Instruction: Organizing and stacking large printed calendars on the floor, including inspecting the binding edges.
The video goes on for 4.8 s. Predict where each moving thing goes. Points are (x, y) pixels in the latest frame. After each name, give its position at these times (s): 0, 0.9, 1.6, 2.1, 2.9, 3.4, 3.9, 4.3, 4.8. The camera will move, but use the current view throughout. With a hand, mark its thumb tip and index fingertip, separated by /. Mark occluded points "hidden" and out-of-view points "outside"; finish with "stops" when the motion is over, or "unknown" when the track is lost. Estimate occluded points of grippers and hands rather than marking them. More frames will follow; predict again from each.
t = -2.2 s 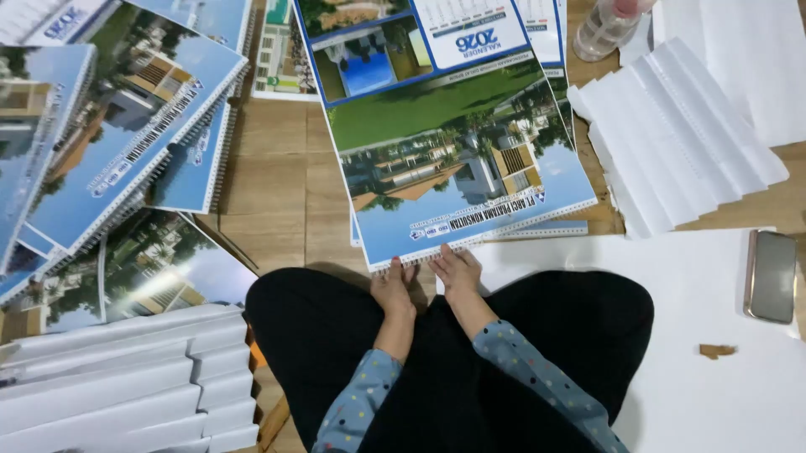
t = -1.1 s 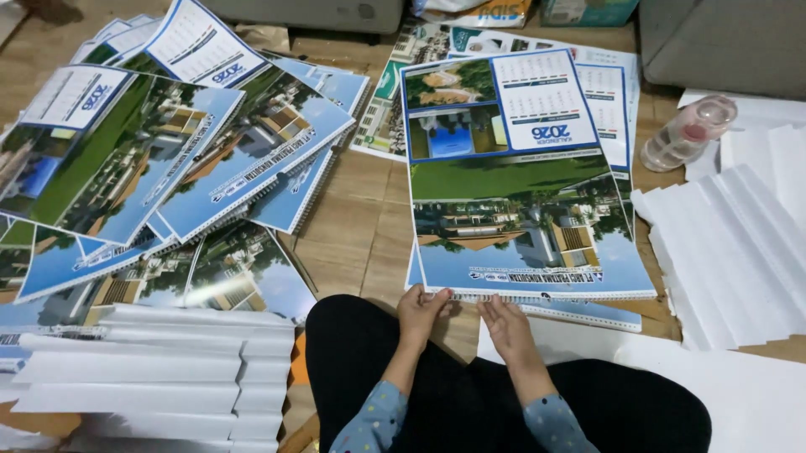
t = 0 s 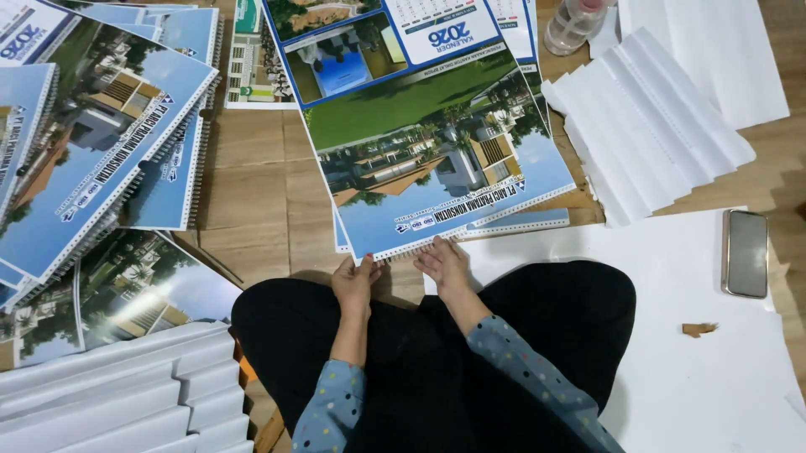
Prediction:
2026 wall calendar, blue and green: (418, 111) (420, 119) (146, 83) outside (110, 129) stops
2026 wall calendar, blue and green: (519, 44) (519, 44) (519, 44) (519, 44) (519, 44) (519, 44) (448, 101) stops
long brown paper strip: hidden hidden (488, 209) (488, 209) (536, 199) (638, 195) (684, 193) stops
left hand: (369, 257)/(365, 253) (373, 243)/(353, 239) (192, 319)/(181, 301) outside (442, 238)/(437, 205) (463, 226)/(465, 208) (468, 207)/(476, 197) (476, 218)/(480, 200) (485, 217)/(486, 200)
right hand: (437, 237)/(438, 240) (497, 228)/(519, 220) (343, 188)/(338, 163) (311, 200)/(310, 167) (563, 216)/(571, 205) (629, 228)/(646, 220) (551, 204)/(553, 198) (509, 195)/(514, 189) (512, 197)/(515, 188)

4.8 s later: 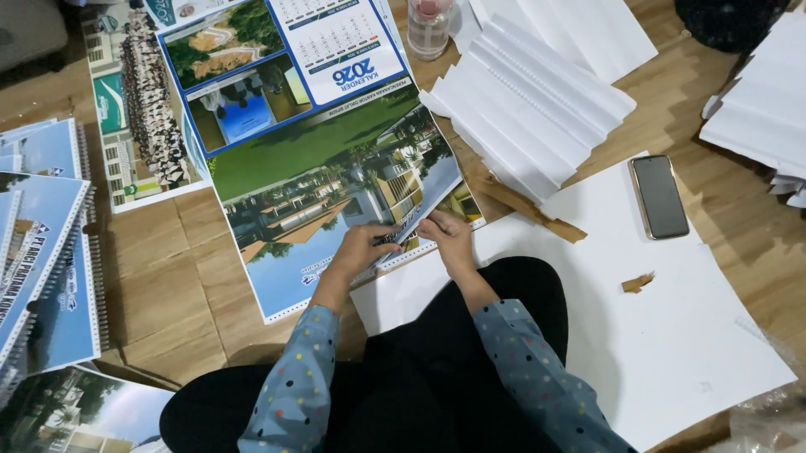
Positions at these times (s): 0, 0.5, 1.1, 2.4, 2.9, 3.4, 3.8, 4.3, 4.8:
2026 wall calendar, blue and green: (321, 151) (318, 151) (315, 150) (320, 169) (310, 127) (280, 95) (273, 110) (284, 181) (295, 185)
left hand: (402, 250)/(399, 231) (401, 248)/(397, 234) (398, 246)/(396, 231) (219, 280)/(215, 291) (240, 235)/(236, 226) (196, 211)/(158, 205) (168, 209)/(140, 201) (197, 255)/(184, 251) (213, 263)/(177, 262)
right hand: (423, 220)/(425, 210) (421, 223)/(426, 212) (427, 225)/(427, 218) (432, 187)/(440, 187) (424, 144)/(424, 144) (430, 152)/(438, 137) (428, 123)/(439, 97) (409, 182)/(422, 162) (533, 116)/(532, 113)

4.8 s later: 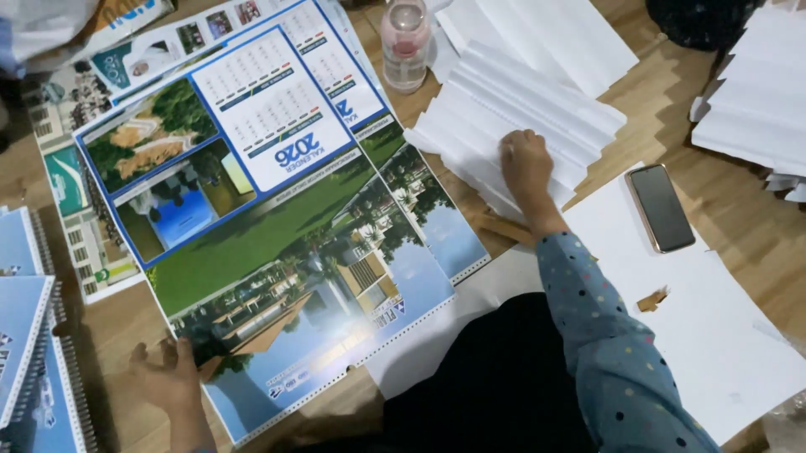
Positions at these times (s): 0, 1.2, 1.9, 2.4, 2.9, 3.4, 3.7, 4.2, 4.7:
white wire binding coil: (514, 141) (384, 335) (394, 313) (396, 323) (396, 334) (395, 324) (404, 316) stops
left hand: (185, 341)/(146, 347) (350, 351)/(360, 344) (371, 335)/(373, 334) (363, 346)/(365, 343) (374, 354)/(375, 354) (373, 345)/(372, 340) (371, 333)/(372, 333) stops
right hand: (506, 147)/(505, 145) (405, 333)/(400, 328) (422, 292)/(427, 284) (426, 296)/(428, 299) (427, 302)/(422, 311) (434, 295)/(427, 298) (432, 296)/(431, 300) (429, 291)/(444, 293) (429, 291)/(445, 289)

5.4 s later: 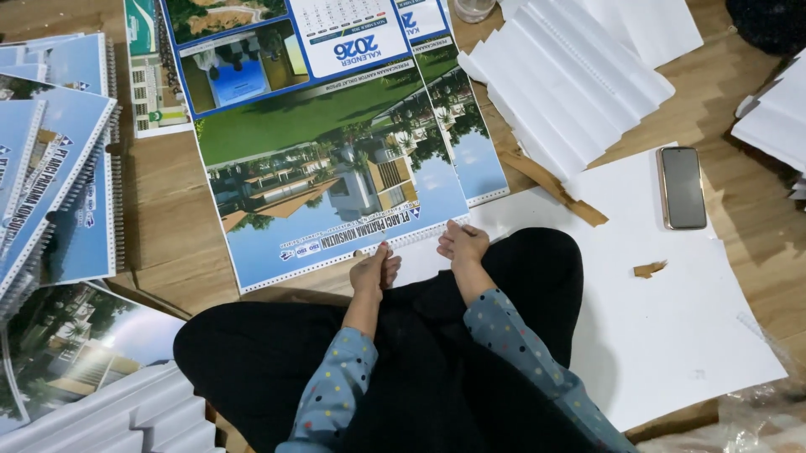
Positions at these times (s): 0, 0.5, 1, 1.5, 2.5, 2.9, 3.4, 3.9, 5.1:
2026 wall calendar, blue and green: (317, 120) (321, 120) (322, 118) (318, 118) (315, 118) (313, 115) (333, 115) (340, 82) (335, 103)
white wire binding coil: (419, 235) (421, 237) (424, 233) (423, 230) (420, 227) (421, 228) (452, 197) hidden hidden
white wire binding coil: hidden hidden hidden hidden hidden hidden hidden (543, 118) (394, 208)
left hand: (384, 244)/(388, 255) (370, 256)/(369, 262) (370, 252)/(364, 255) (368, 246)/(361, 253) (364, 238)/(358, 253) (363, 241)/(356, 248) (335, 248)/(336, 252) (311, 261)/(311, 257) (328, 259)/(330, 259)
right hand: (452, 224)/(463, 228) (455, 223)/(473, 227) (455, 219)/(474, 216) (460, 213)/(471, 210) (457, 212)/(465, 216) (459, 213)/(471, 212) (499, 166)/(502, 167) (542, 109)/(553, 122) (413, 197)/(417, 188)

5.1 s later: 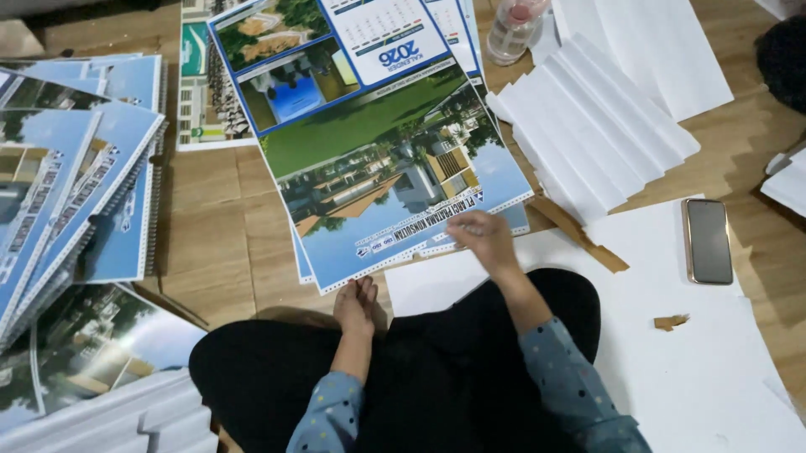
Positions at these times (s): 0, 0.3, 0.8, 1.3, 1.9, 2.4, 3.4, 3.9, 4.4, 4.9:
white wire binding coil: (428, 239) (374, 279) (372, 283) (359, 285) (359, 296) (360, 281) (375, 283) (369, 284) (367, 283) (359, 285)
left hand: (350, 283)/(352, 283) (342, 287)/(345, 286) (326, 301)/(344, 286) (364, 290)/(353, 281) (307, 296)/(339, 281) (338, 276)/(341, 281) (361, 282)/(353, 279) (345, 283)/(345, 287) stops
right hand: (448, 230)/(452, 221) (399, 277)/(404, 266) (413, 275)/(409, 265) (400, 279)/(408, 267) (398, 283)/(408, 271) (399, 267)/(401, 269) (400, 275)/(402, 272) (403, 262)/(408, 259) (400, 260)/(407, 264) (403, 262)/(404, 272)

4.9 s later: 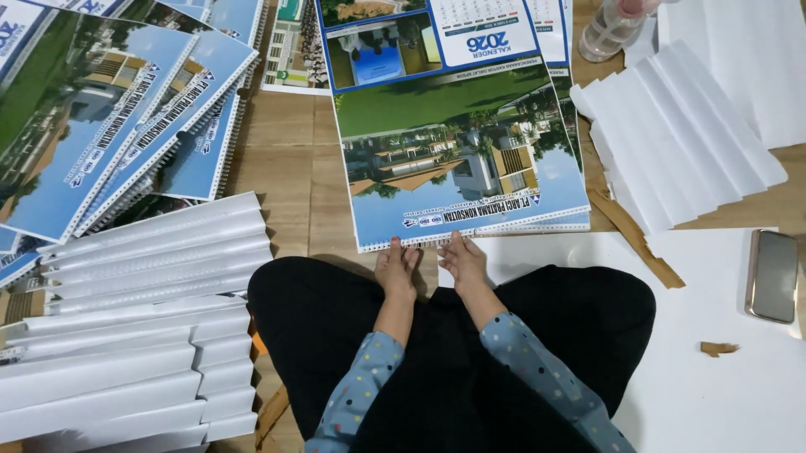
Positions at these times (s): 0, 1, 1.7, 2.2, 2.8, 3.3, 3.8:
2026 wall calendar, blue and green: (447, 101) (453, 98) (455, 95) (460, 99) (457, 99) (466, 100) (440, 112)
white wire binding coil: (409, 245) (414, 247) (412, 232) (409, 230) (415, 236) (419, 238) (393, 244)
left hand: (394, 238)/(397, 249) (398, 238)/(388, 246) (394, 221)/(372, 216) (393, 219)/(363, 218) (398, 231)/(387, 231) (389, 226)/(386, 237) (363, 233)/(342, 222)
right hand: (456, 231)/(455, 242) (457, 236)/(465, 238) (449, 222)/(460, 220) (453, 230)/(459, 225) (467, 221)/(465, 228) (469, 221)/(472, 225) (565, 215)/(527, 212)

